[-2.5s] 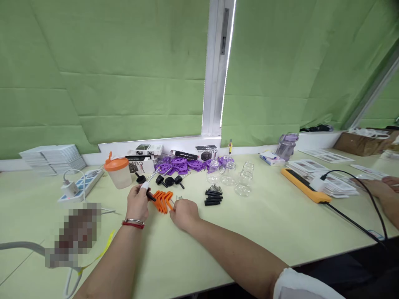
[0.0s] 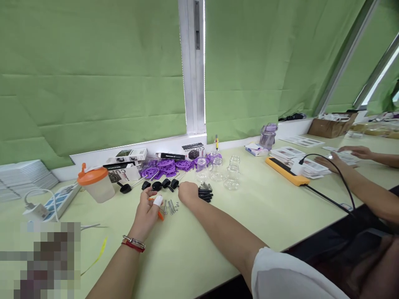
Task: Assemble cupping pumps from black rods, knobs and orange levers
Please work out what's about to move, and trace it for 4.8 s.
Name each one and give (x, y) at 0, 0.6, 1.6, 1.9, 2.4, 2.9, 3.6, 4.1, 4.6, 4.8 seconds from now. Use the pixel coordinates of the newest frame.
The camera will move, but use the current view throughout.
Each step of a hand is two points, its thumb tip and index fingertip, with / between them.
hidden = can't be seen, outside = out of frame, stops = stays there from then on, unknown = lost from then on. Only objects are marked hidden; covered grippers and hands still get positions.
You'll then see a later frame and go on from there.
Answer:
black L-shaped rod: hidden hidden (189, 213) (182, 220) (181, 222) (182, 221) stops
left hand: (161, 196)/(153, 187) (162, 198)/(155, 188) (189, 215)/(190, 213) (185, 214)/(184, 216) (185, 218)/(183, 221) (186, 218)/(182, 222) (186, 218)/(183, 222) (187, 219)/(185, 222) (187, 217)/(186, 218) (186, 217)/(186, 218)
right hand: (180, 190)/(181, 191) (196, 188)/(195, 188) (190, 213)/(187, 213) (207, 183)/(203, 183) (206, 188)/(203, 188) (205, 188)/(202, 189) (205, 188)/(203, 190) (199, 185)/(198, 186) (183, 209)/(181, 211) (184, 208)/(181, 210)

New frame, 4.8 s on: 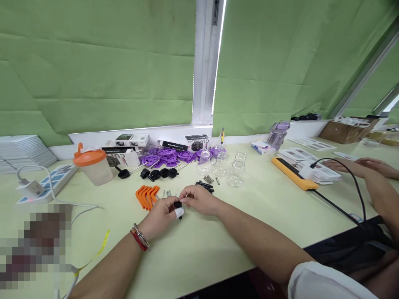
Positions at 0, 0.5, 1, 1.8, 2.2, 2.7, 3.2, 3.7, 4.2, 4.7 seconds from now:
black L-shaped rod: (179, 210) (180, 208) (182, 209) (180, 210) (179, 209) (179, 209) (179, 212) (170, 226) (170, 230) (170, 230)
small metal spring: (218, 180) (218, 180) (207, 184) (188, 190) (180, 197) hidden hidden hidden hidden hidden
left hand: (184, 210)/(184, 211) (185, 210)/(182, 212) (184, 210)/(181, 212) (185, 211)/(181, 213) (184, 212)/(182, 213) (184, 211)/(183, 212) (183, 212)/(180, 213) (160, 193)/(161, 195) (163, 195)/(164, 197) (165, 196)/(166, 197)
right hand: (182, 201)/(179, 202) (190, 191)/(187, 193) (220, 183)/(216, 181) (188, 191)/(185, 184) (182, 200)/(177, 194) (182, 206)/(178, 206) (178, 207)/(178, 205) (164, 218)/(165, 217) (174, 203)/(174, 203) (204, 198)/(201, 194)

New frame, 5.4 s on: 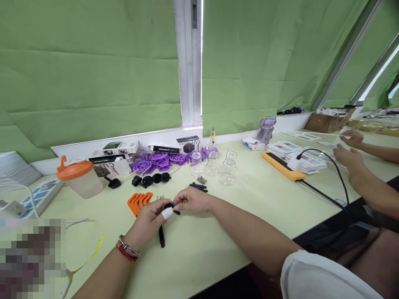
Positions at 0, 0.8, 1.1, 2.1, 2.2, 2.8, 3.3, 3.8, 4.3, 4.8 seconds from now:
left hand: (172, 210)/(175, 207) (175, 214)/(175, 217) (175, 215)/(175, 218) (176, 215)/(175, 218) (176, 215)/(174, 218) (180, 217)/(177, 220) stops
right hand: (175, 206)/(174, 206) (200, 185)/(197, 185) (200, 185)/(197, 185) (200, 183)/(197, 184) (201, 183)/(197, 185) (194, 182)/(191, 184) (177, 211)/(173, 212) (177, 212)/(173, 212) (187, 189)/(183, 190) (207, 181)/(204, 181)

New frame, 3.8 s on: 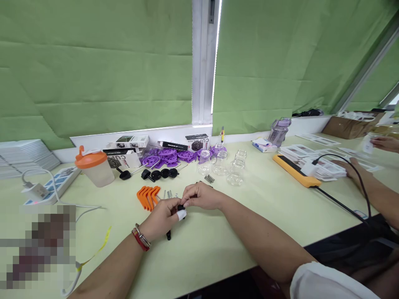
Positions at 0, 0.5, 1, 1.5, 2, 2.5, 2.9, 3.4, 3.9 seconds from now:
black L-shaped rod: (181, 210) (182, 210) (182, 210) (181, 210) (182, 210) (181, 210) (180, 210) (182, 215) (171, 228)
small metal spring: hidden hidden (211, 176) (206, 173) (182, 199) hidden hidden hidden hidden
left hand: (186, 212)/(182, 215) (186, 211)/(183, 215) (187, 211)/(183, 214) (187, 212)/(183, 215) (186, 212)/(181, 216) (186, 213)/(182, 216) (186, 213)/(183, 215) (177, 208)/(177, 207) (168, 199)/(170, 199)
right hand: (184, 207)/(180, 207) (194, 186)/(191, 187) (214, 180)/(211, 179) (209, 177)/(203, 171) (183, 205)/(177, 197) (183, 210)/(180, 205) (184, 214)/(181, 210) (181, 209)/(181, 207) (171, 218)/(172, 215)

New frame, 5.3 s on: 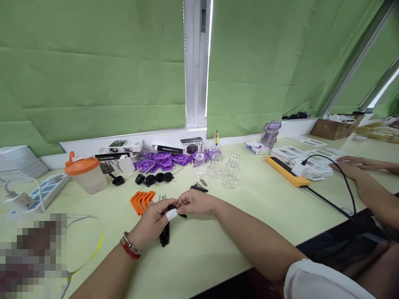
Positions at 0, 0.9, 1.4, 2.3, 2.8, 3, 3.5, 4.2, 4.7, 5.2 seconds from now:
black L-shaped rod: (179, 212) (176, 219) (176, 219) (175, 219) (176, 216) stops
small metal spring: hidden hidden hidden hidden hidden hidden hidden (205, 179) (207, 179) (178, 203)
left hand: (175, 211)/(181, 204) (182, 222)/(181, 224) (182, 223)/(181, 224) (182, 223)/(180, 225) (182, 219)/(181, 223) (182, 220)/(176, 226) (181, 221)/(175, 227) (184, 220)/(181, 225) (184, 220)/(182, 224) (183, 219)/(179, 226)
right hand: (177, 213)/(176, 212) (202, 185)/(198, 185) (199, 185)/(196, 185) (201, 182)/(199, 184) (185, 199)/(184, 200) (181, 210)/(177, 212) (181, 211)/(176, 213) (206, 180)/(205, 180) (209, 183)/(204, 178) (179, 207)/(175, 199)

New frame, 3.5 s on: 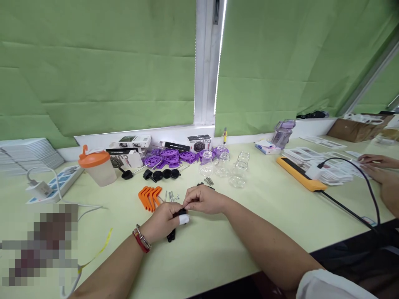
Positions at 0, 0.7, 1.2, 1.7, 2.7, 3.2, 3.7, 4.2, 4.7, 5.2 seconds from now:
black L-shaped rod: (182, 213) (185, 213) (185, 213) (183, 213) (183, 213) (183, 212) (181, 225) (180, 225) (180, 229) (180, 229)
black L-shaped rod: hidden hidden hidden hidden hidden hidden (203, 188) (203, 188) (201, 187) (198, 194)
small metal spring: hidden (212, 177) (214, 178) (185, 200) hidden hidden hidden hidden hidden hidden
left hand: (188, 218)/(181, 223) (190, 217)/(187, 221) (190, 217)/(188, 221) (190, 217)/(185, 223) (189, 218)/(182, 223) (188, 219)/(180, 221) (174, 199)/(176, 199) (174, 202)/(177, 204) (176, 201)/(178, 203) (177, 202)/(179, 200)
right hand: (187, 209)/(182, 210) (213, 179)/(211, 179) (215, 182)/(211, 177) (186, 204)/(182, 196) (186, 213)/(182, 213) (183, 216)/(183, 212) (178, 216)/(180, 214) (180, 210)/(180, 211) (205, 194)/(205, 191) (201, 198)/(202, 195)

